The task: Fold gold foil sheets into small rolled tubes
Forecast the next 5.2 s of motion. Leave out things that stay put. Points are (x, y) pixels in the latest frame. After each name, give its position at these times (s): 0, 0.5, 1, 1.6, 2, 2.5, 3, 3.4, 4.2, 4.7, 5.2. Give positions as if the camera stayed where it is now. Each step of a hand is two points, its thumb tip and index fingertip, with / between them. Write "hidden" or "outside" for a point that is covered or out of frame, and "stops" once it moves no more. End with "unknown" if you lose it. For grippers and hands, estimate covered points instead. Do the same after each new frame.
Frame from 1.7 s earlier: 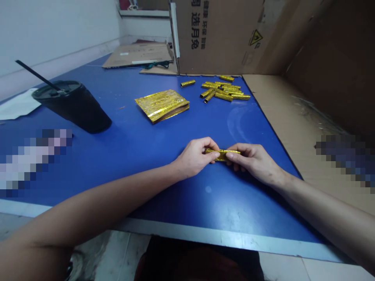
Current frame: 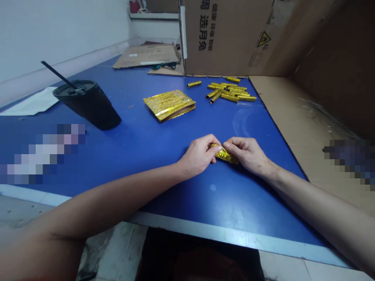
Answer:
small folded gold foil sheet: (224, 155) (226, 159) (222, 158) (222, 155) (222, 147) (224, 150) (222, 152) (221, 152) (222, 151) (226, 155) (226, 157)
left hand: (221, 148)/(220, 149) (222, 148)/(221, 151) (219, 146)/(218, 149) (218, 141)/(215, 144) (219, 146)/(216, 148) (214, 155)/(213, 159) (215, 161)/(215, 160) (217, 167)/(221, 154) (228, 181)/(224, 152) (228, 181)/(226, 151) (227, 184)/(227, 154)
right hand: (222, 145)/(225, 154) (225, 152)/(223, 157) (221, 153)/(223, 160) (221, 150)/(224, 157) (229, 147)/(225, 147) (225, 156)/(225, 160) (226, 160)/(227, 162) (225, 167)/(222, 152) (224, 184)/(227, 158) (222, 196)/(223, 168) (221, 204)/(222, 173)

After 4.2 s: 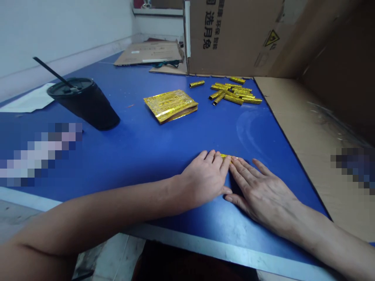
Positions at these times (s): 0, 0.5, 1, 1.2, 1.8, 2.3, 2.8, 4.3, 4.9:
small folded gold foil sheet: (225, 157) (229, 161) (229, 164) (229, 162) (225, 161) (225, 161) (226, 161) (218, 162) (218, 161)
left hand: (230, 189)/(226, 158) (230, 189)/(229, 157) (229, 192)/(230, 160) (229, 197)/(231, 162) (236, 233)/(232, 180) (236, 230)/(231, 180) (223, 174)/(220, 162) (218, 198)/(213, 164) (221, 200)/(213, 164)
right hand: (226, 193)/(230, 164) (223, 206)/(225, 175) (222, 215)/(224, 181) (223, 211)/(224, 179) (234, 179)/(232, 155) (233, 179)/(231, 154) (231, 182)/(230, 160) (229, 192)/(226, 165) (226, 193)/(225, 162)

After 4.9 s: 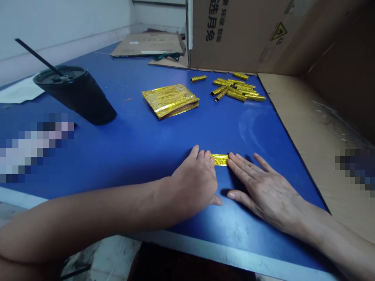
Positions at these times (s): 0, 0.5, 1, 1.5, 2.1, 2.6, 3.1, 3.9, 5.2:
small folded gold foil sheet: (219, 160) (220, 155) (223, 158) (224, 153) (234, 158) (228, 158) (220, 154) (233, 160) (225, 156)
left hand: (221, 200)/(214, 163) (220, 194)/(213, 153) (224, 179)/(220, 143) (226, 185)/(220, 147) (236, 219)/(232, 168) (229, 189)/(225, 162) (233, 188)/(228, 153) (236, 226)/(229, 165) (231, 185)/(226, 146)
right hand: (227, 193)/(227, 162) (230, 190)/(230, 162) (223, 216)/(221, 175) (232, 191)/(229, 164) (230, 194)/(227, 158) (233, 181)/(235, 155) (223, 207)/(224, 169) (245, 168)/(236, 158) (225, 197)/(229, 167)

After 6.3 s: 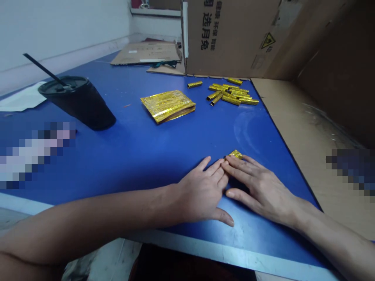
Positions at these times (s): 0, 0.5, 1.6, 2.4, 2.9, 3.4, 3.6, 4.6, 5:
left hand: (237, 228)/(231, 174) (230, 206)/(226, 160) (229, 194)/(220, 152) (216, 159)/(215, 154) (217, 160)/(216, 160) (217, 162)/(216, 160) (217, 164)/(216, 160) (218, 155)/(209, 155) (217, 154)/(208, 152)
right hand: (229, 186)/(224, 162) (232, 176)/(232, 159) (235, 182)/(234, 166) (244, 158)/(238, 159) (249, 157)/(247, 152) (239, 168)/(237, 165) (241, 164)/(239, 165) stops

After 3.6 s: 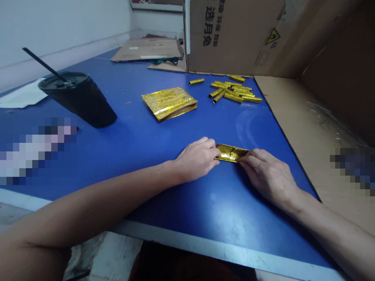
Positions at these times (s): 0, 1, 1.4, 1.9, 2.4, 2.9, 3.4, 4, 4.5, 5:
small folded gold foil sheet: (231, 154) (228, 155) (227, 155) (229, 156) (228, 156) (230, 156) (230, 157) (228, 158) (225, 160) (227, 162)
left hand: (218, 162)/(218, 158) (219, 153)/(210, 153) (218, 152)/(209, 150) (217, 151)/(211, 149) (224, 175)/(223, 163) (226, 177)/(226, 160) (225, 181)/(230, 161) (225, 174)/(222, 164) (214, 167)/(222, 166) (226, 175)/(219, 169)
right hand: (242, 162)/(240, 164) (240, 162)/(243, 166) (240, 163)/(241, 166) (232, 177)/(229, 170) (230, 178)/(229, 170) (231, 184)/(233, 181) (238, 189)/(241, 188) (232, 203)/(224, 186) (244, 163)/(232, 153) (239, 166)/(231, 167)

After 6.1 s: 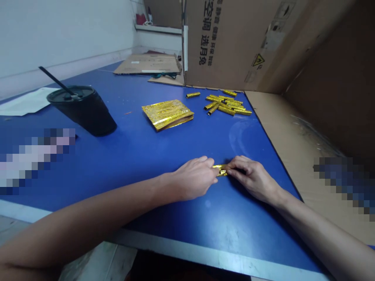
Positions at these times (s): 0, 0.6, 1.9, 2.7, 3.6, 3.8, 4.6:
left hand: (213, 177)/(212, 178) (220, 184)/(215, 176) (216, 207)/(212, 174) (217, 206)/(209, 180) (219, 204)/(213, 175) (216, 193)/(211, 179) (210, 177)/(211, 174)
right hand: (228, 168)/(225, 174) (228, 179)/(219, 171) (225, 194)/(222, 172) (225, 202)/(221, 171) (229, 194)/(224, 164) (231, 188)/(225, 165) (233, 177)/(228, 175)

